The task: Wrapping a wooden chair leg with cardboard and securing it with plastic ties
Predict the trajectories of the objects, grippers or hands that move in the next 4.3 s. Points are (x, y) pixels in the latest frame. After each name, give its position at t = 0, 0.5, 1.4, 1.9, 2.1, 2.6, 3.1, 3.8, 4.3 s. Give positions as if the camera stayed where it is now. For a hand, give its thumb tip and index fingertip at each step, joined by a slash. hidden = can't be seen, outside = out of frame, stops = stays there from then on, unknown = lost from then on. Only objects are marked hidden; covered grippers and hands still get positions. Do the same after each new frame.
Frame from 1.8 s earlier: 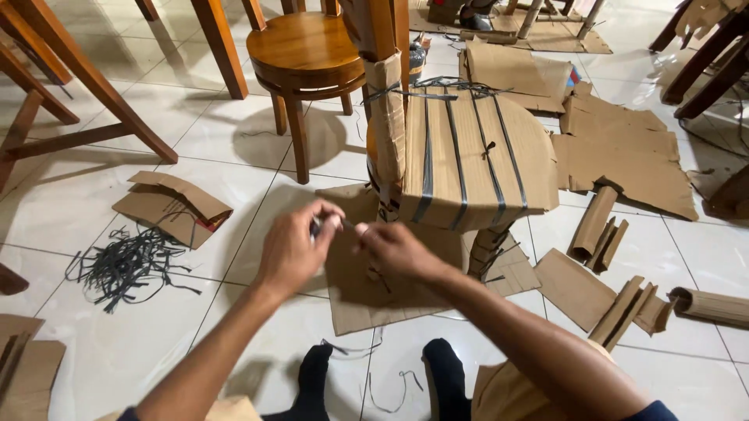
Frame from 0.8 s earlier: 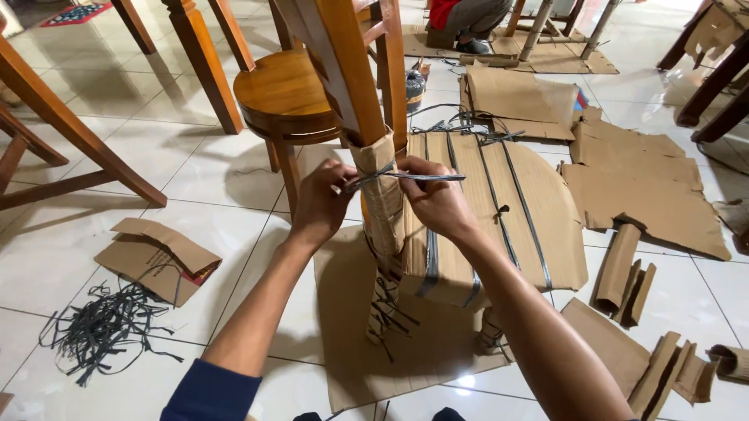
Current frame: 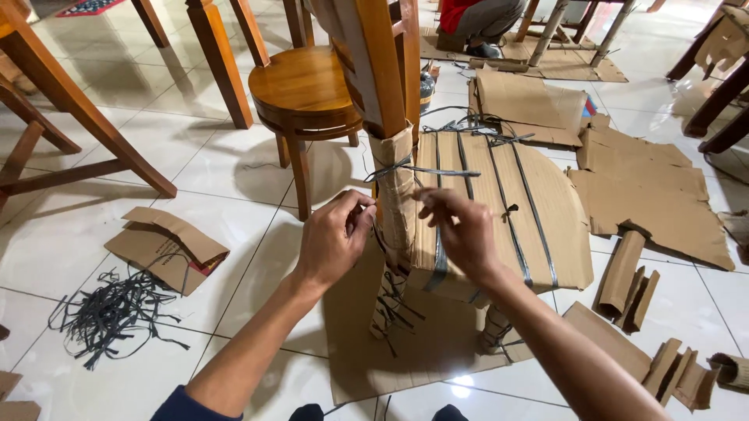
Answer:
black plastic tie: (396, 196) (403, 213) (397, 210) (404, 204) (404, 197) (397, 185) (394, 183) (401, 185) (395, 181)
left hand: (373, 209)/(373, 208) (396, 227)/(391, 229) (391, 205)/(397, 195) (398, 198)/(402, 207) (385, 197)/(388, 208) (373, 193)/(379, 194) (376, 191)/(372, 195) (393, 191)/(381, 198) (382, 192)/(382, 198)
right hand: (428, 199)/(418, 194) (416, 201)/(407, 197) (412, 212)/(401, 208) (416, 209)/(405, 208) (423, 193)/(419, 195) (447, 167)/(437, 178) (439, 155)/(424, 167) (410, 183)/(413, 181) (404, 185)/(402, 181)

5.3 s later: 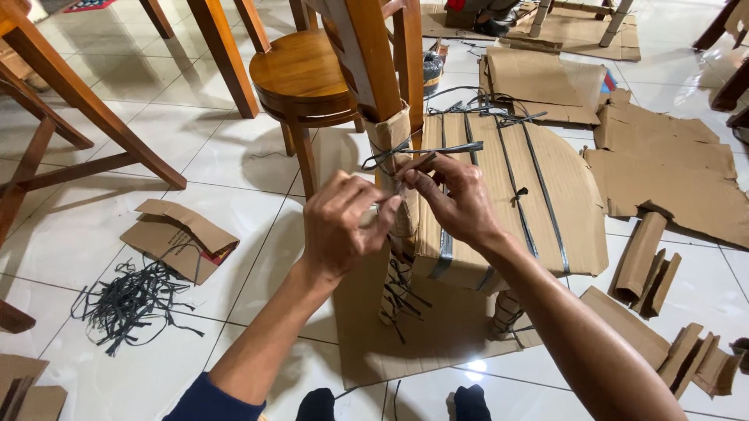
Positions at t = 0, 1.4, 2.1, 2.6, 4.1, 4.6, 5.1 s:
black plastic tie: (400, 182) (402, 170) (405, 170) (396, 160) stops
black plastic tie: hidden (383, 398) (383, 398) (383, 398) (397, 312) (411, 227) (423, 174)
left hand: (395, 195)/(383, 197) (392, 171)/(399, 161) (383, 172)/(385, 172) (369, 189)/(374, 176) (403, 360)/(405, 333) (387, 240)/(395, 222) (374, 175)/(373, 149)
right hand: (409, 172)/(404, 174) (405, 170)/(407, 171) (420, 170)/(425, 173) (413, 192)/(426, 173) (427, 227)/(431, 226) (433, 204)/(428, 200) (427, 175)/(423, 170)

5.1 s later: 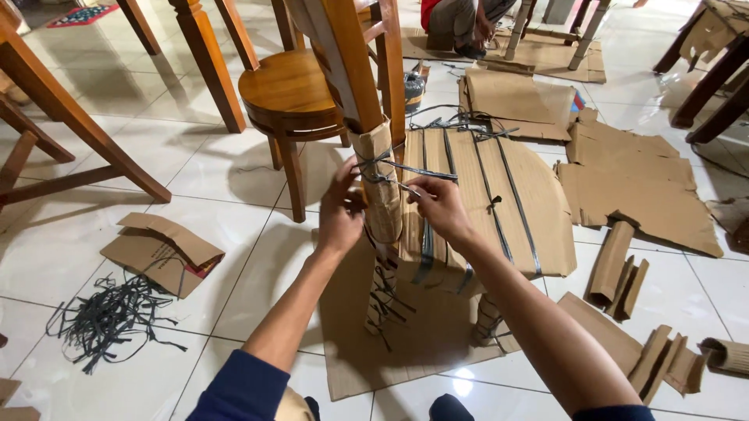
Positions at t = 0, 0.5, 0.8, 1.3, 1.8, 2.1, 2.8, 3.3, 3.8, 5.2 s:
black plastic tie: (404, 187) (397, 179) (398, 181) (399, 181) (400, 182) (379, 192) (376, 224) (385, 214) (379, 225) (374, 198)
left hand: (359, 189)/(359, 164) (367, 175)/(374, 174) (364, 176)/(360, 193) (365, 184)/(365, 178) (343, 193)/(343, 195) (343, 210)/(345, 210) (357, 219)/(360, 216) (382, 239)/(386, 231) (387, 243)/(391, 238) (343, 199)/(357, 202)
right hand: (409, 188)/(406, 184) (396, 185)/(385, 173) (394, 186)/(382, 180) (402, 191)/(384, 178) (413, 195)/(409, 189) (417, 218)/(404, 215) (409, 203)/(400, 198) (404, 195)/(405, 194) (383, 221)/(375, 216) (424, 180)/(415, 186)

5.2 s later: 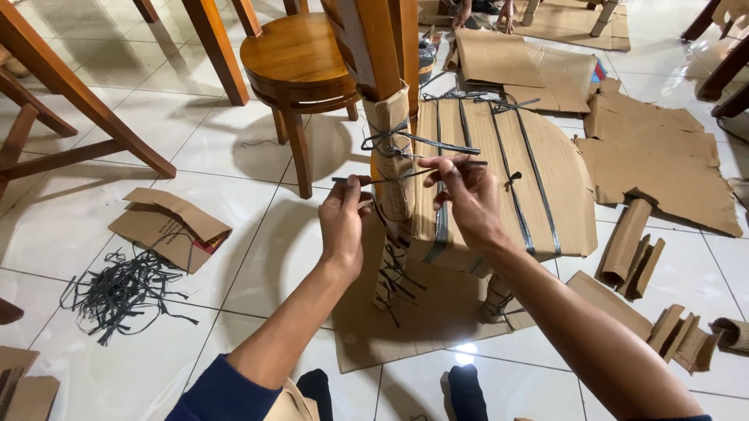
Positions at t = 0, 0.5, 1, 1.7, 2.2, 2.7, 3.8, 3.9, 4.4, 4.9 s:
left hand: (355, 177)/(369, 181) (351, 164)/(362, 190) (386, 174)/(380, 174) (400, 177)/(388, 186) (394, 178)/(385, 184) (403, 186)/(390, 196) (386, 183)/(395, 175) (388, 182)/(401, 170) (388, 181)/(403, 166) (388, 191)/(415, 162)
right hand: (443, 158)/(433, 165) (446, 142)/(439, 161) (450, 129)/(439, 147) (417, 168)/(415, 163) (406, 180)/(405, 177) (397, 184)/(391, 179) (403, 185)/(400, 183) (403, 184)/(399, 184) (404, 185)/(402, 182) (410, 188)/(406, 185)

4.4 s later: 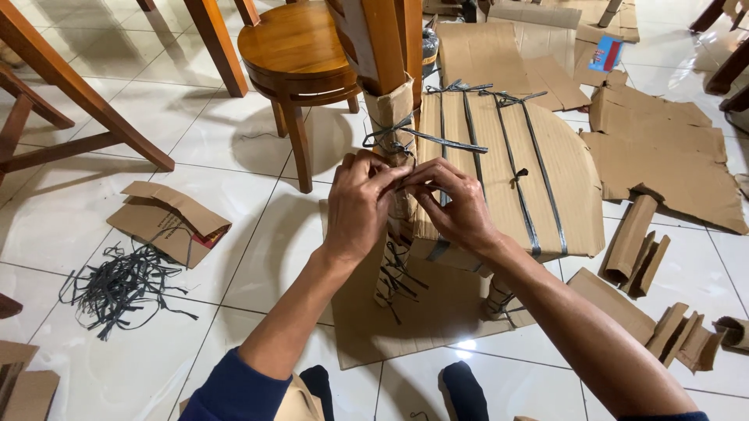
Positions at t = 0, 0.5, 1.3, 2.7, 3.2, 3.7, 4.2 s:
black plastic tie: (400, 182) (407, 186) (411, 179) (413, 176) stops
right hand: (410, 186)/(407, 183) (415, 189)/(411, 186) (420, 178)/(415, 180) (423, 177)/(419, 171) (419, 172)/(423, 174) (422, 175)/(422, 179) (424, 175)/(422, 179)

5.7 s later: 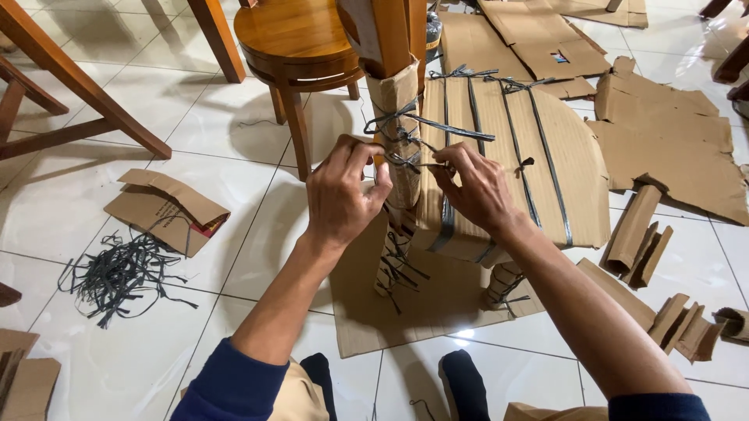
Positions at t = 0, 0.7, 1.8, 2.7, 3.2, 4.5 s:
left hand: (379, 167)/(379, 159) (388, 209)/(379, 161) (372, 241)/(374, 202) (189, 319)/(182, 303) (209, 281)/(203, 265) (182, 296)/(171, 295)
right hand: (441, 166)/(439, 159) (439, 179)/(439, 175) (438, 185)/(446, 185) (419, 241)/(416, 245) (334, 337)/(330, 312) (314, 351)/(311, 315)

